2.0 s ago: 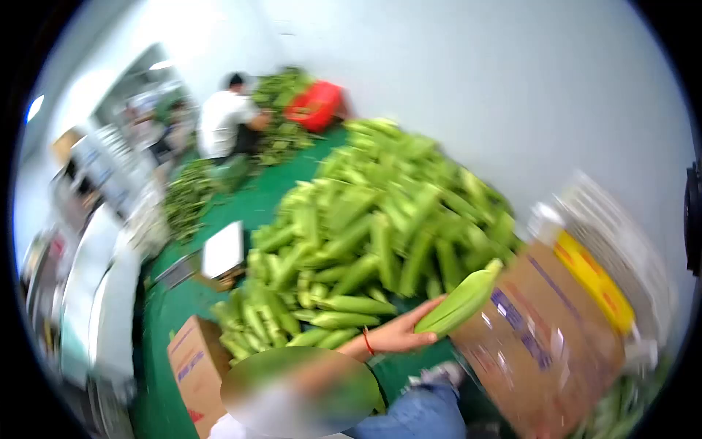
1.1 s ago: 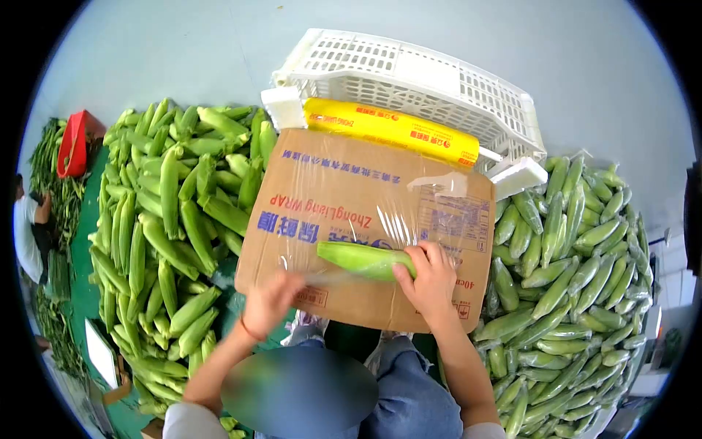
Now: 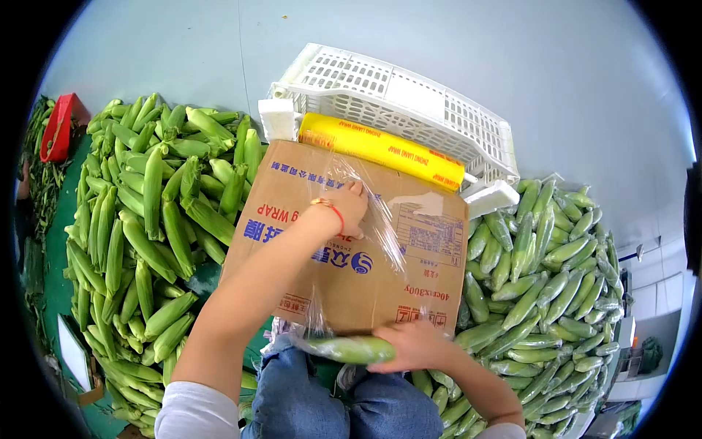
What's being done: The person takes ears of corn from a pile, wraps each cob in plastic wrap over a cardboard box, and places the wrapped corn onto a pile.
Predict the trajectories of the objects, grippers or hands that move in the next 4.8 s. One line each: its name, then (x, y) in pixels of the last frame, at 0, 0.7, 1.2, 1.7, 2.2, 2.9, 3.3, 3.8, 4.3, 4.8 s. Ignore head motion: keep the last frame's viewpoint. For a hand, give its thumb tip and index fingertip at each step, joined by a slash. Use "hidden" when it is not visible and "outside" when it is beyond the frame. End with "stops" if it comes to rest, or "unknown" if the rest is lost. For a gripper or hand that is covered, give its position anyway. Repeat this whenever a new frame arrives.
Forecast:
green ear of corn: (349, 350) (351, 284) (439, 313) hidden hidden hidden hidden hidden hidden hidden
green ear of corn: (179, 238) (179, 238) (179, 238) (179, 238) (179, 238) (184, 244) (378, 291) (351, 269) (356, 311) (347, 326)
clear plastic film sheet: (367, 214) (377, 210) (377, 210) (377, 210) (368, 215) (351, 247) (360, 238) (358, 229) (357, 240) (362, 232)
left hand: (360, 229)/(363, 192) (312, 220)/(315, 220) (371, 339)/(378, 300) (334, 309)/(352, 279) (304, 229)/(303, 226) (186, 244)/(181, 241) (342, 302)/(369, 281) (291, 291)/(291, 282) (351, 313)/(339, 265) (352, 234)/(358, 190)
right hand: (374, 363)/(384, 333) (371, 311)/(362, 292) (479, 309)/(479, 262) (604, 324)/(601, 318) (429, 274)/(432, 269) (420, 324)/(419, 325) (419, 332)/(420, 329) (380, 271)/(393, 260) (370, 301)/(383, 285) (380, 346)/(379, 314)

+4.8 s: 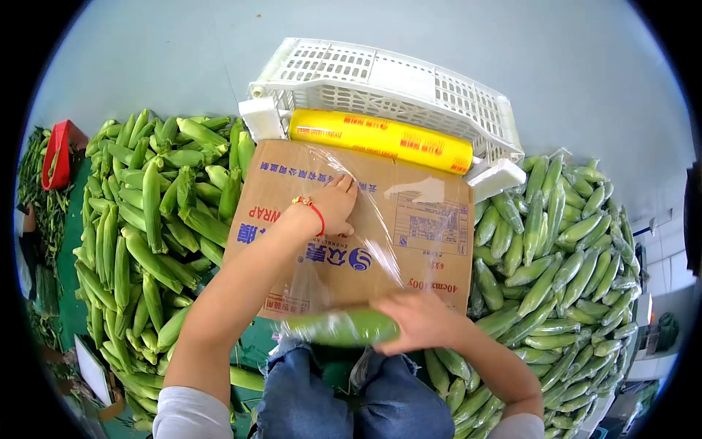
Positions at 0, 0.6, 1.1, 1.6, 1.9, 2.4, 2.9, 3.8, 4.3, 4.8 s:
green ear of corn: (346, 327) (379, 293) (397, 351) (581, 283) hidden hidden hidden hidden hidden hidden
green ear of corn: (205, 227) (205, 227) (205, 227) (205, 227) (205, 227) (205, 227) (208, 228) (389, 283) (353, 267) (358, 269)
clear plastic film sheet: (362, 225) (377, 199) (377, 199) (377, 199) (377, 199) (370, 222) (354, 247) (365, 231) (367, 209) (362, 213)
left hand: (348, 229)/(352, 182) (349, 220)/(356, 190) (320, 316)/(335, 325) (383, 334)/(408, 303) (317, 278)/(320, 241) (284, 255)/(282, 251) (226, 229)/(216, 234) (363, 298)/(375, 266) (340, 229)/(332, 225) (348, 244)/(339, 193)
right hand: (383, 346)/(380, 313) (408, 289)/(342, 296) (489, 343)/(477, 309) (589, 282)/(577, 273) (588, 260)/(585, 250) (448, 278)/(447, 278) (429, 323)/(429, 324) (423, 303)/(428, 287) (392, 262)/(401, 256) (361, 294)/(370, 262)

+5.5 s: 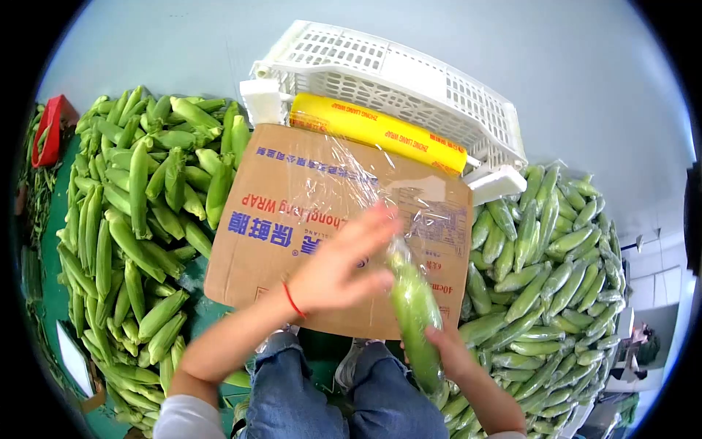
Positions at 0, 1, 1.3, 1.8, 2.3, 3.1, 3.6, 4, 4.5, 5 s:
green ear of corn: (417, 320) (456, 325) (511, 295) hidden hidden hidden hidden hidden hidden hidden
green ear of corn: (139, 189) (139, 189) (139, 189) (139, 189) (139, 189) (233, 206) (349, 267) (350, 260) (358, 249) (360, 360)
clear plastic film sheet: (362, 187) (362, 187) (362, 187) (362, 187) (338, 246) (344, 243) (351, 211) (361, 200) (366, 197) (368, 190)
left hand: (380, 257)/(388, 209) (358, 335)/(364, 300) (426, 339)/(454, 294) (300, 262)/(298, 223) (251, 305)/(252, 302) (205, 256)/(194, 227) (323, 314)/(317, 269) (326, 225)/(320, 224) (355, 216)/(352, 172) (356, 201)/(355, 170)
right hand: (417, 332)/(405, 315) (514, 287)/(515, 257) (491, 300)/(485, 283) (504, 255)/(517, 234) (438, 315)/(437, 317) (411, 327)/(412, 327) (374, 274)/(391, 252) (372, 254)/(387, 247) (358, 280)/(369, 243) (392, 370)/(390, 341)

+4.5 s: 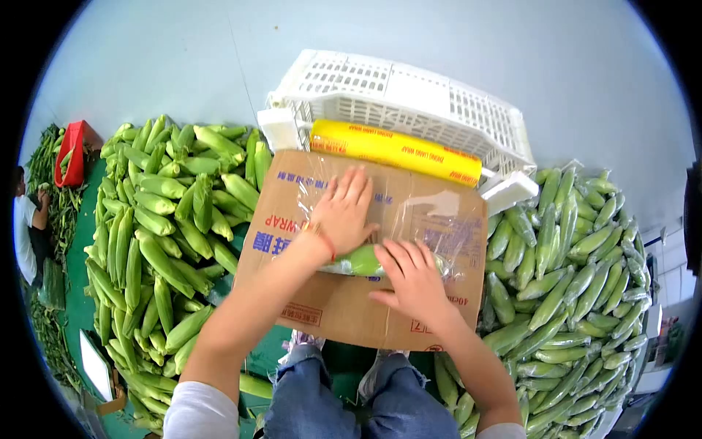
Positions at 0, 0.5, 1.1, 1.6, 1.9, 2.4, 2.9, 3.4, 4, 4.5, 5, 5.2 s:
green ear of corn: (373, 261) (375, 367) (362, 296) (423, 332) (497, 292) hidden hidden hidden hidden hidden hidden hidden
green ear of corn: (165, 267) (165, 267) (165, 267) (165, 267) (165, 267) (165, 267) (165, 267) (160, 260) (395, 298) (363, 275) (374, 296) (361, 252)
clear plastic film sheet: (384, 214) (385, 207) (386, 209) (386, 209) (386, 209) (386, 209) (370, 246) (362, 262) (377, 250) (374, 223) (374, 238) (383, 208)
left hand: (371, 231)/(365, 190) (370, 217)/(368, 188) (311, 225)/(322, 227) (353, 343)/(360, 328) (419, 341)/(444, 302) (327, 281)/(330, 247) (280, 285)/(282, 279) (176, 265)/(157, 272) (352, 304)/(375, 282) (315, 255)/(312, 252) (367, 293)/(360, 245) (364, 228)/(368, 186)
right hand: (374, 291)/(383, 256) (407, 376)/(407, 349) (386, 338)/(378, 301) (474, 302)/(478, 257) (484, 298)/(478, 285) (560, 263)/(563, 247) (458, 305)/(459, 306) (442, 335)/(442, 337) (444, 340)/(448, 334) (390, 279)/(406, 263) (381, 296)/(392, 273) (376, 278)/(381, 245)

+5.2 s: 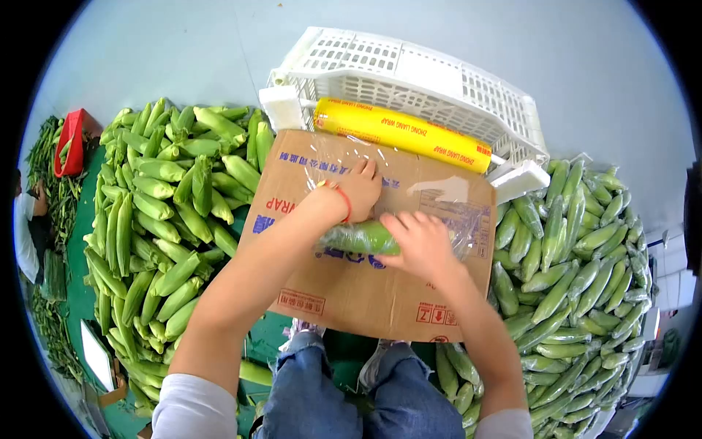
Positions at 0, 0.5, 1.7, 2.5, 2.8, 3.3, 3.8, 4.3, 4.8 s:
green ear of corn: (367, 238) (418, 309) (482, 335) hidden hidden hidden hidden hidden hidden
green ear of corn: (125, 236) (125, 236) (125, 236) (125, 236) (125, 236) (125, 236) (175, 240) (405, 260) (358, 246)
clear plastic film sheet: (389, 192) (391, 193) (391, 193) (391, 193) (386, 194) (364, 253) (369, 244) (375, 219) (378, 199)
left hand: (370, 213)/(374, 169) (385, 256)/(393, 209) (349, 328)/(358, 317) (293, 279)/(302, 244) (330, 217)/(337, 189) (263, 323)/(265, 315) (175, 268)/(163, 254) (371, 281)/(384, 250) (337, 204)/(336, 201)
right hand: (382, 266)/(388, 231) (418, 339)/(409, 317) (539, 308)/(533, 273) (631, 274)/(628, 271) (438, 258)/(445, 239) (446, 336)/(446, 339) (437, 335)/(439, 334) (437, 298)/(438, 286) (397, 243)/(403, 242)

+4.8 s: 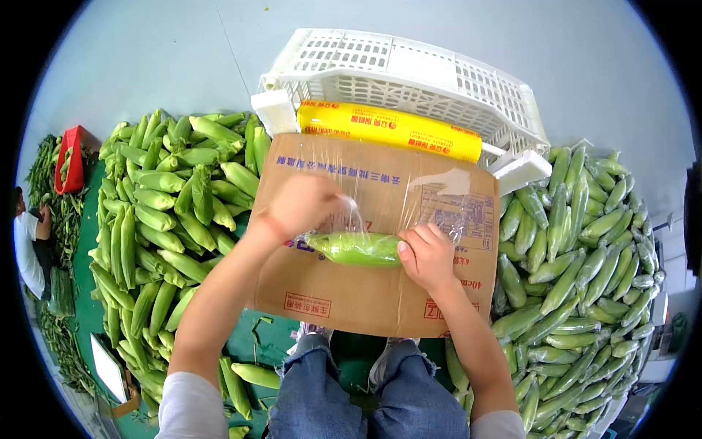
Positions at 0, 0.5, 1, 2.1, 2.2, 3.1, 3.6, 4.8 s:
green ear of corn: (356, 249) (380, 264) (366, 242) (363, 268) (375, 272) (573, 325) hidden hidden
clear plastic film sheet: (378, 198) (383, 210) (390, 199) (384, 196) (384, 196) (384, 196) (384, 196) (367, 250)
left hand: (335, 206)/(335, 203) (372, 232)/(363, 204) (371, 217)/(372, 172) (331, 212)/(330, 208) (316, 226)/(319, 227) (427, 333)/(448, 298) (326, 269)/(328, 241) (271, 300)/(273, 297)
right hand: (399, 242)/(405, 241) (381, 286)/(393, 249) (386, 267)/(391, 230) (380, 322)/(378, 296) (396, 314)/(410, 280) (555, 323)/(541, 314) (541, 286)/(545, 271) (482, 308)/(482, 306)

